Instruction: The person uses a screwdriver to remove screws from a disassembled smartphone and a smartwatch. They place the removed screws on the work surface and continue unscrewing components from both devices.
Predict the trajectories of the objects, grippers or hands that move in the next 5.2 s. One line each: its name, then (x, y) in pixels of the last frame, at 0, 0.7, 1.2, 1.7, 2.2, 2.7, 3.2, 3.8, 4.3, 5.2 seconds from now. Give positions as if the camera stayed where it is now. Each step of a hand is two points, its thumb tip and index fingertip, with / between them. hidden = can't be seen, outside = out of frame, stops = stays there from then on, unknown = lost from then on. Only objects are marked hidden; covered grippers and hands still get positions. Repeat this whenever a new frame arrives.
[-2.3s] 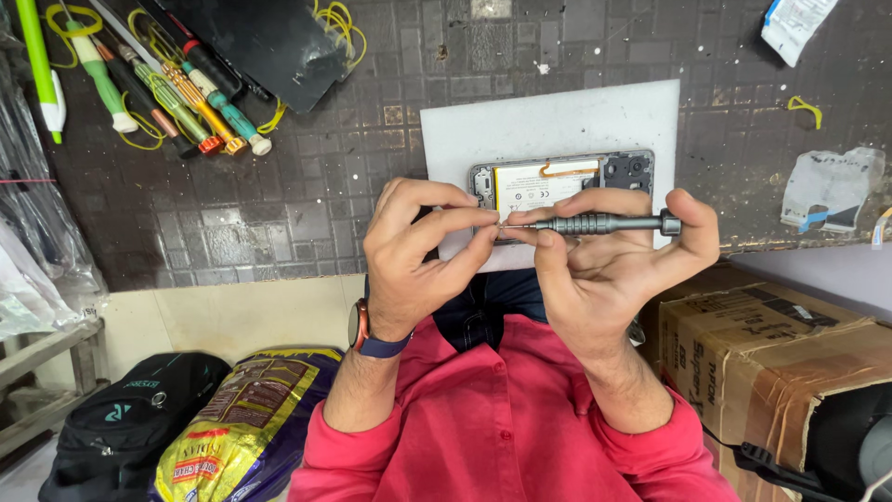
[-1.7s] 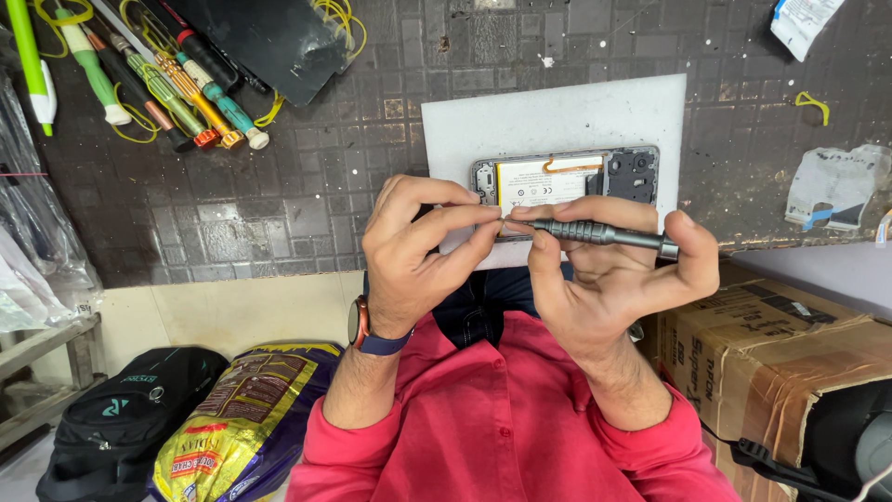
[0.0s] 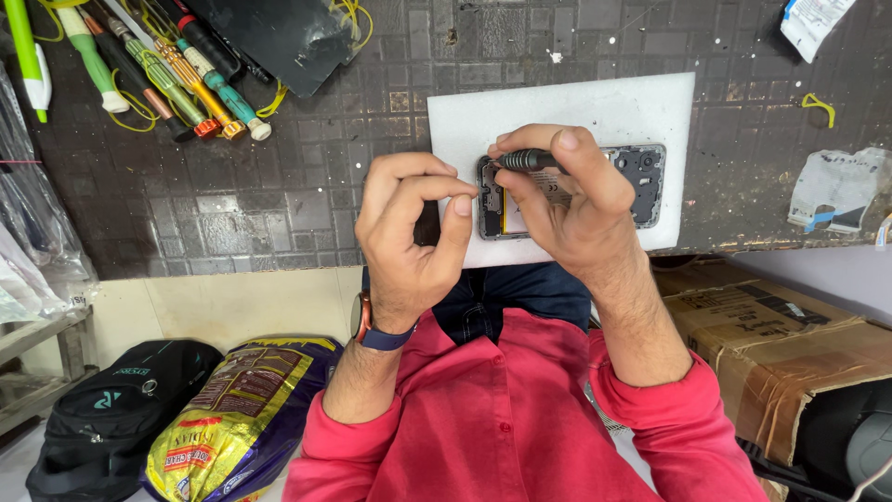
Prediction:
grey metal precision screwdriver: (530, 160) (506, 154) (523, 147) (518, 146) (517, 150) (495, 167) (556, 70) outside (595, 49) (548, 195)
left hand: (465, 192)/(463, 186) (465, 192)/(463, 186) (466, 190)/(464, 185) (468, 191)/(465, 185) (467, 191)/(465, 186) (466, 192)/(465, 185) (468, 191)/(467, 183) (470, 185)/(469, 179) (470, 181)/(468, 176) (498, 213)/(492, 195)
right hand: (502, 171)/(562, 131) (530, 178)/(510, 122) (540, 181)/(525, 121) (564, 189)/(530, 107) (503, 162)/(532, 125) (493, 170)/(515, 152) (498, 176)/(533, 144) outside outside (510, 206)/(540, 210)

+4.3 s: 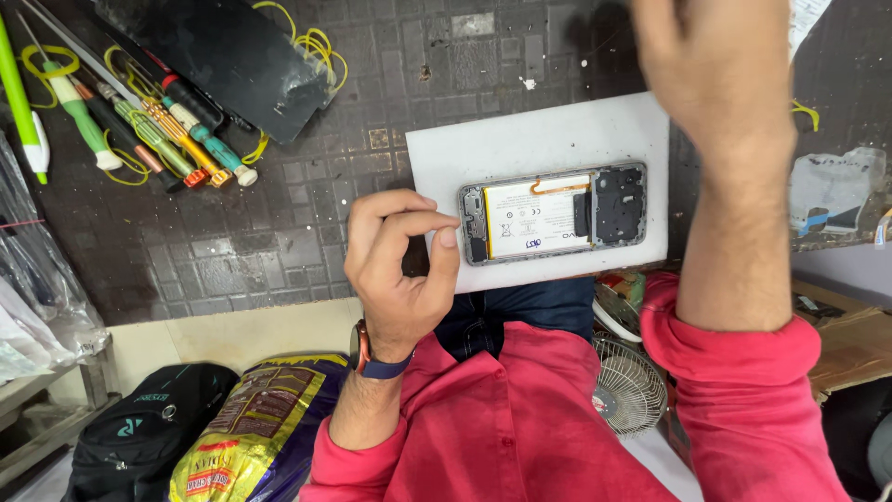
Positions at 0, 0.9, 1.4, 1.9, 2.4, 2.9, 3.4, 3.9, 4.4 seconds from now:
grey metal precision screwdriver: (562, 89) (525, 233) (512, 230) (582, 199) (582, 222) (566, 219) (560, 216) stops
left hand: (447, 225)/(445, 220) (479, 251)/(469, 238) (469, 250)/(457, 253) (479, 244)/(470, 237) (472, 232)/(466, 218) (472, 231)/(466, 219) (469, 227)/(466, 215) (469, 227)/(463, 215) (480, 240)/(466, 216)
right hand: outside (488, 246)/(519, 247) (468, 255)/(511, 249) (541, 215)/(545, 194) (531, 220)/(662, 178) (515, 217)/(617, 181) (513, 215)/(610, 182) (514, 217)/(610, 176) (516, 217)/(619, 181)

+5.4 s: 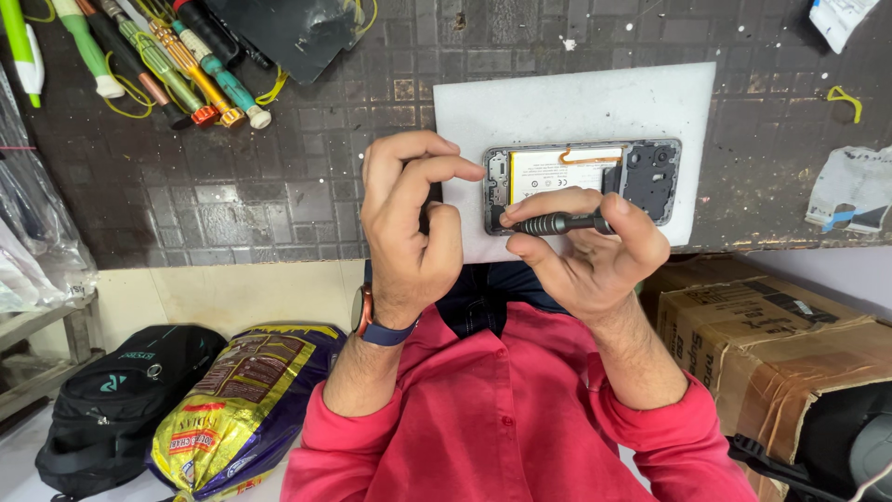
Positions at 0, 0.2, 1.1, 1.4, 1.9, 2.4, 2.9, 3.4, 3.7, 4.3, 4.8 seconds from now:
grey metal precision screwdriver: (555, 223) (544, 225) (502, 244) (509, 238) (505, 235) (509, 230) (511, 239) (514, 229) (523, 252) stops
opened smartphone with exposed battery: (583, 181) (583, 181) (583, 181) (583, 181) (583, 181) (583, 181) (614, 173) (607, 144) (608, 172) stops
left hand: (431, 207)/(469, 169) (426, 204)/(468, 172) (425, 206)/(466, 171) (427, 208)/(464, 171) (425, 207)/(465, 173) (435, 200)/(484, 173) (464, 201)/(497, 150) (454, 193)/(499, 156) (458, 195)/(510, 165) stops
right hand: (508, 242)/(609, 197) (505, 247)/(593, 198) (505, 267)/(488, 268) (527, 258)/(511, 249) (527, 257)/(507, 242) (525, 241)/(524, 236) (509, 235)/(516, 242) (513, 236)/(525, 241) (500, 253)/(520, 268) (502, 261)/(519, 270) (494, 267)/(518, 274)

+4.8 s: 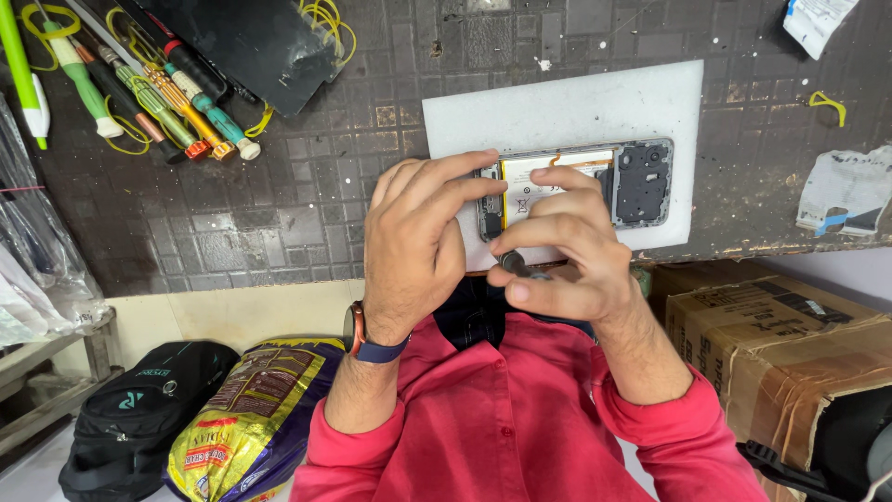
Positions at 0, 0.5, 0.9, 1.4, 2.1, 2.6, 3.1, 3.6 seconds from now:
grey metal precision screwdriver: (511, 262) (508, 257) (515, 264) (515, 266) (508, 266) (718, 16) outside (617, 4)
right hand: (483, 279)/(503, 286) (485, 274)/(502, 285) (483, 283)/(505, 289) (490, 274)/(507, 285) (494, 286)/(493, 271) (645, 17)/(674, 15) (571, 7)/(614, 26) (591, 5)/(599, 6)

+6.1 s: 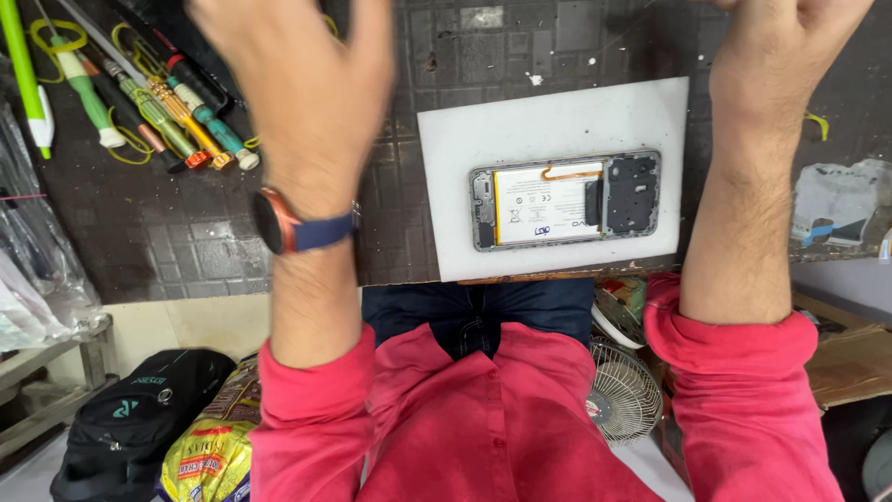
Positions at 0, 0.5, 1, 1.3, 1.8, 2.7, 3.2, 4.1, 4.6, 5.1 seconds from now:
grey metal precision screwdriver: hidden hidden outside outside outside (668, 22) (625, 52) (639, 42) (641, 37) (604, 82)
round speaker magnet with metal bits attached: hidden hidden hidden hidden outside (517, 29) (512, 52) (504, 61) (501, 58) (507, 48)
right hand: outside/(732, 12) outside outside outside outside (604, 36)/outside (569, 63)/(586, 42) (587, 32)/(608, 35) (587, 40)/(597, 21) (532, 80)/(561, 46)

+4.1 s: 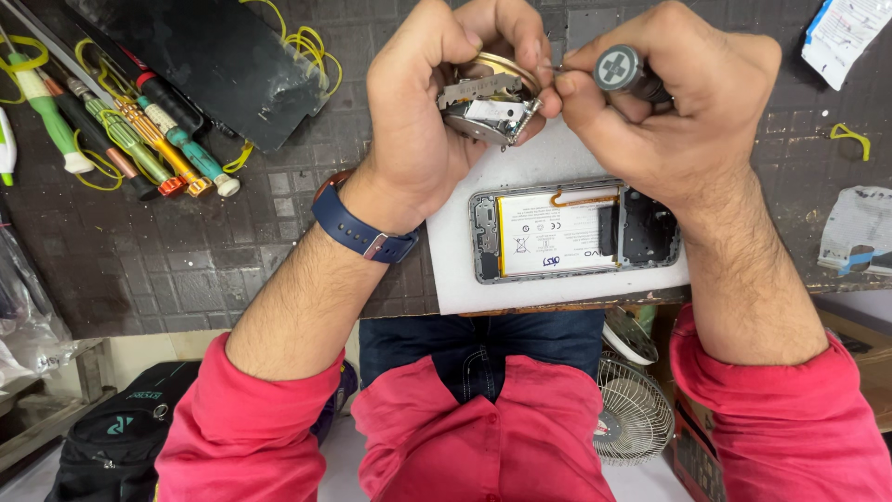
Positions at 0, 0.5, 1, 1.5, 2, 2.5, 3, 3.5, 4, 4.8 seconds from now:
grey metal precision screwdriver: (633, 77) (635, 73) (597, 121) (585, 126) (634, 47) (609, 34) (643, 29) (657, 26) (645, 36) (676, 54)
round speaker magnet with metal bits attached: (491, 100) (488, 96) (493, 84) (507, 79) (494, 71) (467, 61) (464, 66) (471, 57) (494, 38) (480, 49)
left hand: (461, 30)/(511, 75) (459, 29)/(538, 24) (463, 26)/(515, 36) (477, 29)/(516, 51) (450, 6)/(507, 27) outside/(485, 20) outside/(487, 32) outside/(488, 3) outside outside/(556, 2)
right hand: (578, 66)/(600, 70) (578, 75)/(588, 57) (521, 117)/(550, 84) (540, 105)/(562, 105) (607, 52)/(618, 47) (599, 50)/(608, 36) (630, 52)/(633, 29) (637, 44)/(627, 32) (633, 43)/(635, 48) (613, 63)/(635, 43)

